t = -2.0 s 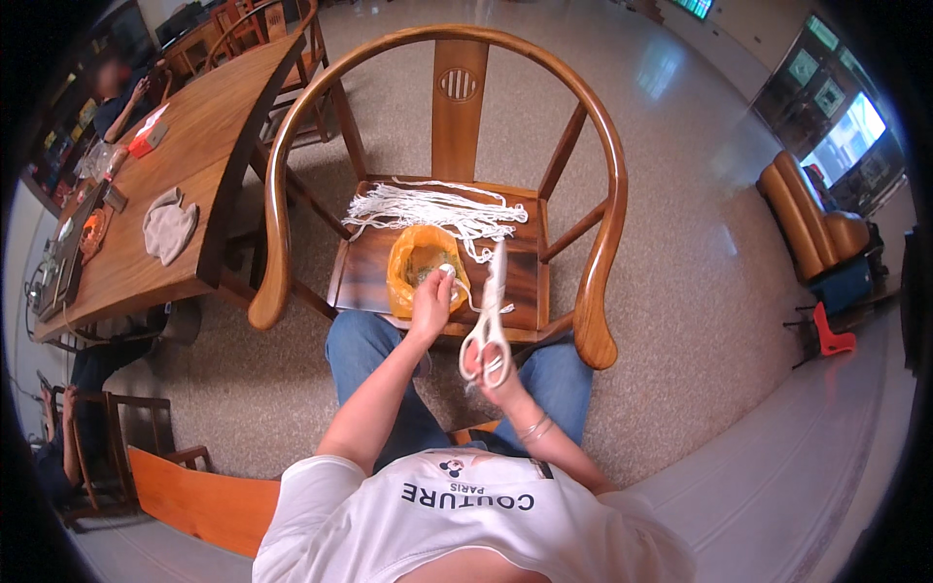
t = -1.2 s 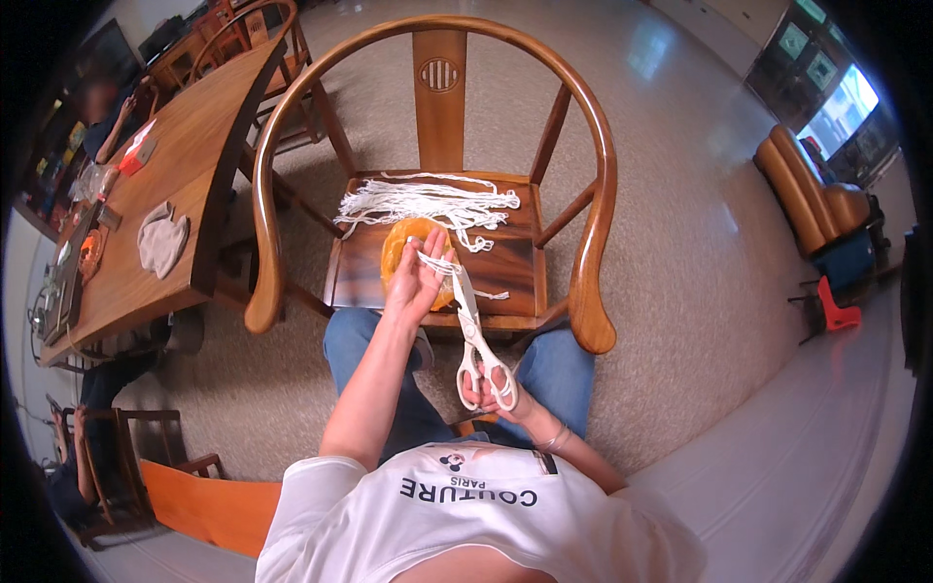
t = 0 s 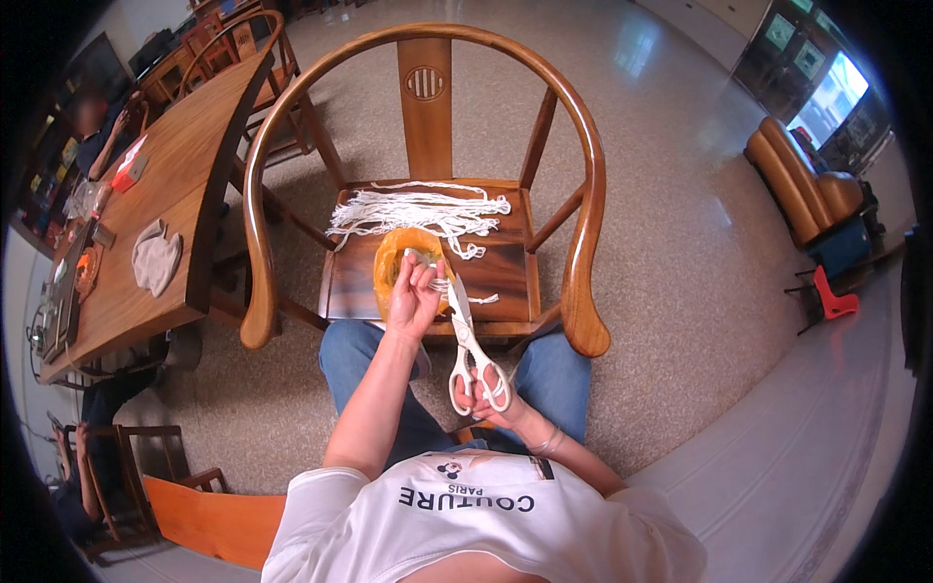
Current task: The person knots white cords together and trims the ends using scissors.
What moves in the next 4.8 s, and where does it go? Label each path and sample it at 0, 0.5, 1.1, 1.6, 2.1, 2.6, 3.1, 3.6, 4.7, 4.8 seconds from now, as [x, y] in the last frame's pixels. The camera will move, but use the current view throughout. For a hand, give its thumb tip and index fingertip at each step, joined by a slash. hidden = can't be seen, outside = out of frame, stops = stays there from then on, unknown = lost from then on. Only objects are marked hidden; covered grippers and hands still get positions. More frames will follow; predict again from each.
white scissors: [468, 344] [465, 347] [471, 339] [477, 332] [477, 336] [511, 290] [507, 285] stops
bunch of knotted white cords: [440, 284] [439, 288] [450, 300] [456, 301] [451, 302] [447, 316] [452, 320] [455, 325] [468, 330] [465, 332]
left hand: [404, 257]/[410, 259] [404, 259]/[411, 262] [418, 268]/[425, 273] [431, 268]/[436, 276] [422, 266]/[425, 273] [427, 272]/[433, 281] [430, 276]/[435, 289] [432, 273]/[437, 286] [455, 375]/[442, 345] [465, 356]/[454, 328]
right hand: [491, 365]/[461, 393] [488, 368]/[460, 398] [499, 353]/[464, 381] [509, 343]/[469, 376] [513, 347]/[472, 380] [500, 310]/[516, 320] [500, 301]/[516, 305] [503, 299]/[509, 302] [470, 312]/[453, 310] [469, 314]/[453, 313]

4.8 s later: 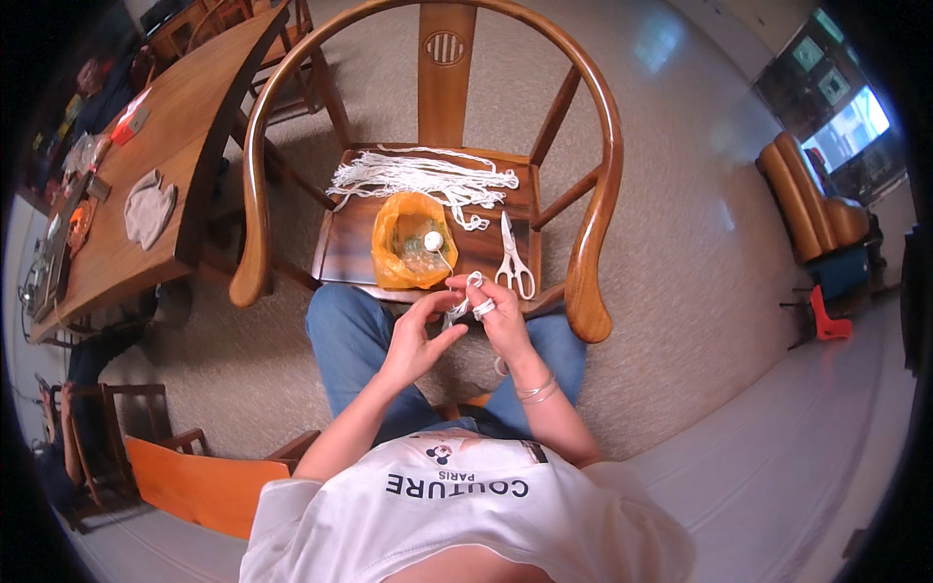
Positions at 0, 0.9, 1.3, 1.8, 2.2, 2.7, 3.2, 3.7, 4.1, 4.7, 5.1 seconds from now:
bunch of knotted white cords: [465, 305] [486, 298] [469, 294] [442, 267] [462, 245] [487, 229] [495, 220] [501, 216] [511, 218] stops
left hand: [463, 329]/[454, 299] [472, 307]/[466, 299] [457, 302]/[451, 296] [437, 280]/[437, 266] [449, 312]/[453, 317] [444, 359]/[442, 360] [506, 494]/[518, 507] [618, 541]/[614, 553] [614, 467]/[611, 472] [607, 457]/[600, 458] [602, 455]/[593, 456]
right hand: [471, 286]/[454, 284] [486, 291]/[479, 282] [472, 276]/[480, 272] [437, 236]/[437, 231] [457, 156]/[454, 150] [534, 125]/[519, 120] [507, 152]/[496, 146] [503, 161]/[490, 154] stops

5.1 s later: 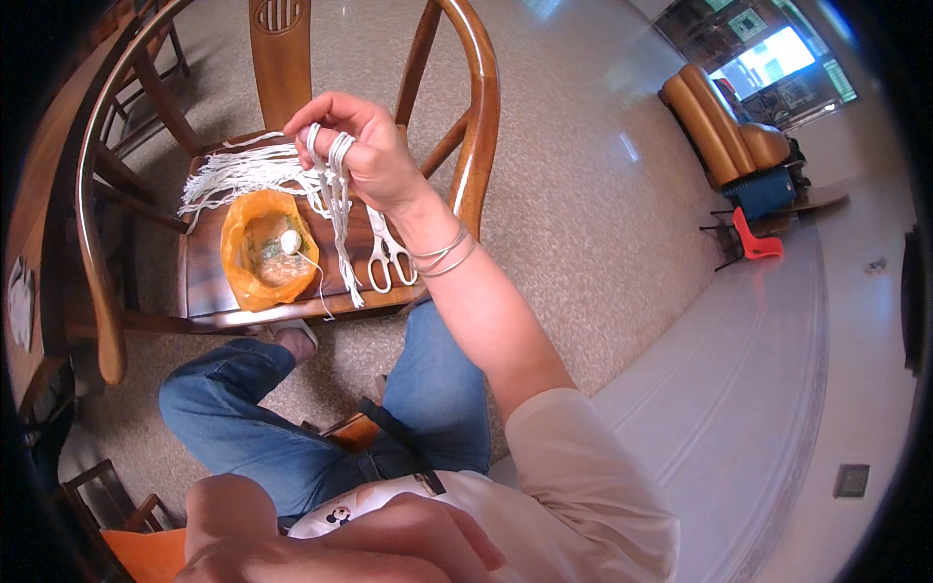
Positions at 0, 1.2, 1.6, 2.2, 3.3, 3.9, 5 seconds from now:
bunch of knotted white cords: [337, 207] [334, 209] [327, 220] [333, 216] [324, 225] [321, 234] [283, 246]
left hand: outside outside outside outside outside [154, 502]/[161, 491] [282, 282]/[311, 261]
right hand: [309, 137]/[295, 134] [307, 131]/[291, 129] [312, 127]/[296, 125] [320, 122]/[303, 117] [328, 124]/[309, 118] [310, 141]/[307, 142] [249, 174]/[261, 146]

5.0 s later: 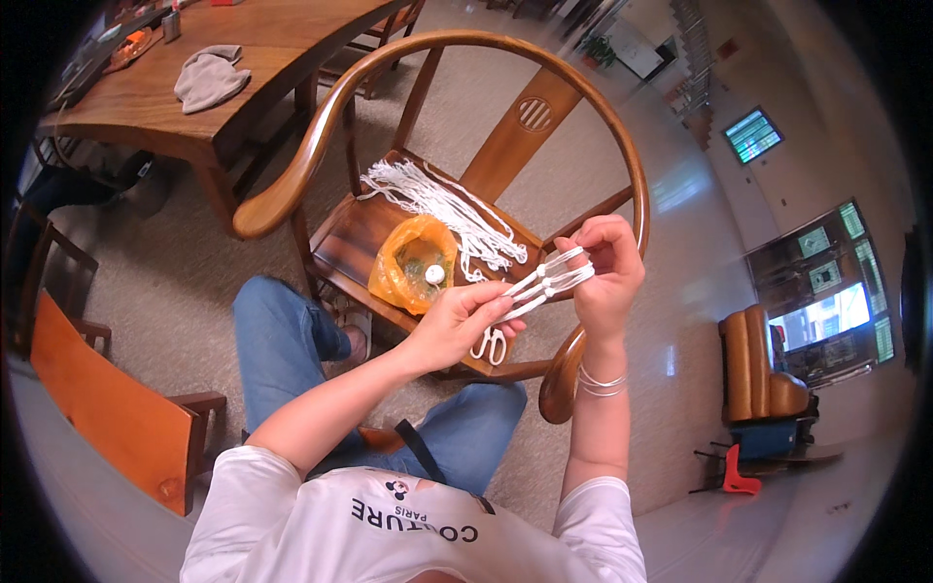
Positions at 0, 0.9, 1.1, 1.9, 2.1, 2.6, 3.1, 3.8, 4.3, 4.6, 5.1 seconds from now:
bunch of knotted white cords: [536, 287] [548, 304] [556, 293] [639, 220] [651, 229] [634, 225] [629, 248] [505, 420] [484, 387] [500, 330] [484, 332]
small ball of white string: [434, 274] [434, 274] [434, 274] [434, 274] [434, 274] [434, 274] [434, 274] [437, 273] [420, 258] [414, 260] [398, 267]
left hand: [508, 302]/[525, 304] [518, 325]/[533, 323] [534, 323]/[554, 301] [472, 323]/[474, 333] [465, 332]/[469, 330] [558, 286]/[566, 264] [471, 328]/[468, 339] [431, 290]/[431, 291] [443, 238]/[436, 233] [475, 244]/[471, 237] [475, 246]/[469, 246]
right hand: [561, 244]/[583, 241] [565, 247]/[568, 250] [574, 238]/[582, 234] [768, 98]/[746, 92] [772, 101]/[747, 91] [750, 102]/[720, 92] [771, 138]/[736, 125] [512, 386]/[510, 379] [500, 332]/[494, 327] [499, 262]/[502, 242] [514, 262]/[511, 274]

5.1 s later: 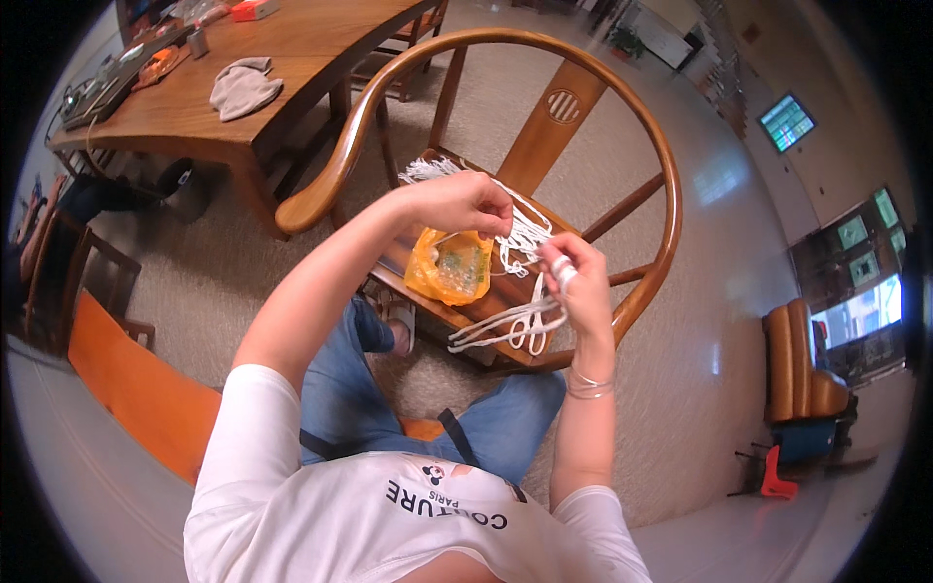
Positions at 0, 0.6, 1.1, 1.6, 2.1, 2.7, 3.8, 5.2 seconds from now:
bunch of knotted white cords: [518, 316] [533, 363] [518, 365] [543, 346] [575, 272] [614, 266] [663, 244] [602, 251]
small ball of white string: [433, 254] [475, 283] [452, 274] [418, 260] [413, 263] [404, 259] [416, 261] hidden
left hand: [506, 232]/[501, 232] [465, 157]/[448, 165] [477, 89]/[473, 104] [584, 120]/[580, 125] [617, 147]/[609, 143] [594, 123]/[599, 132] [497, 197]/[499, 208] [636, 142]/[631, 142]
right hand: [545, 247]/[543, 258] [552, 308]/[544, 313] [534, 320]/[527, 321] [575, 280]/[573, 266] [616, 153]/[615, 163] [647, 144]/[648, 151] [729, 107]/[719, 106] [635, 139]/[634, 148]

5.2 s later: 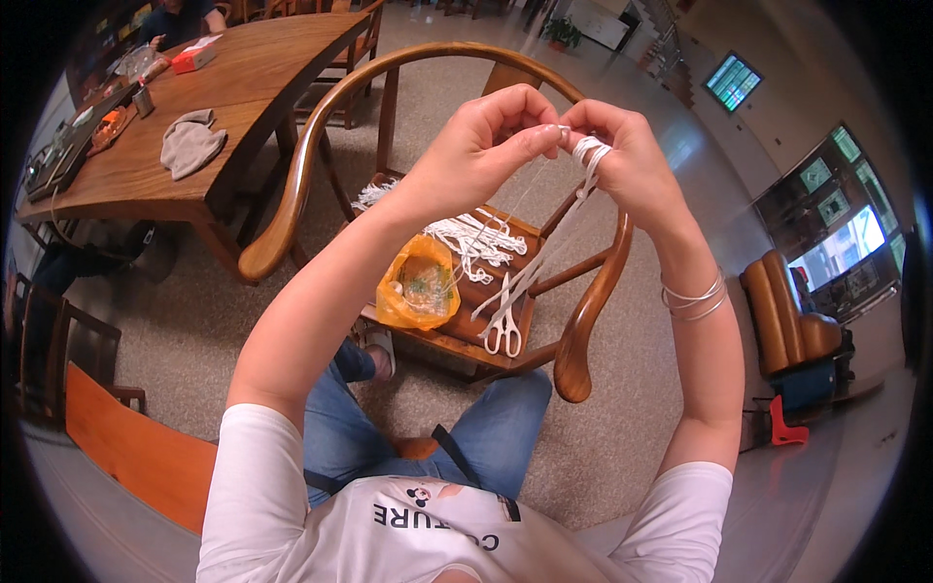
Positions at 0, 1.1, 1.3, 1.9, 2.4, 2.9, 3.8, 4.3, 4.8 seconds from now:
bunch of knotted white cords: [547, 248] [609, 201] [612, 200] [610, 192] [610, 198] [603, 201] [610, 193] [600, 174] [586, 174]
left hand: [558, 137]/[555, 137] [452, 254]/[454, 250] [453, 267]/[458, 262] [466, 287]/[474, 284] [454, 281]/[461, 281] [446, 276]/[453, 275] [442, 271]/[439, 268] [459, 290]/[456, 287] [460, 295]/[457, 293]
right hand: [561, 133]/[562, 141] [669, 40]/[647, 33] [670, 35]/[650, 27] [669, 27]/[644, 17] [669, 40]/[646, 36] [662, 44]/[645, 43] [681, 37]/[658, 33] [673, 19]/[643, 12] [655, 15]/[628, 7]

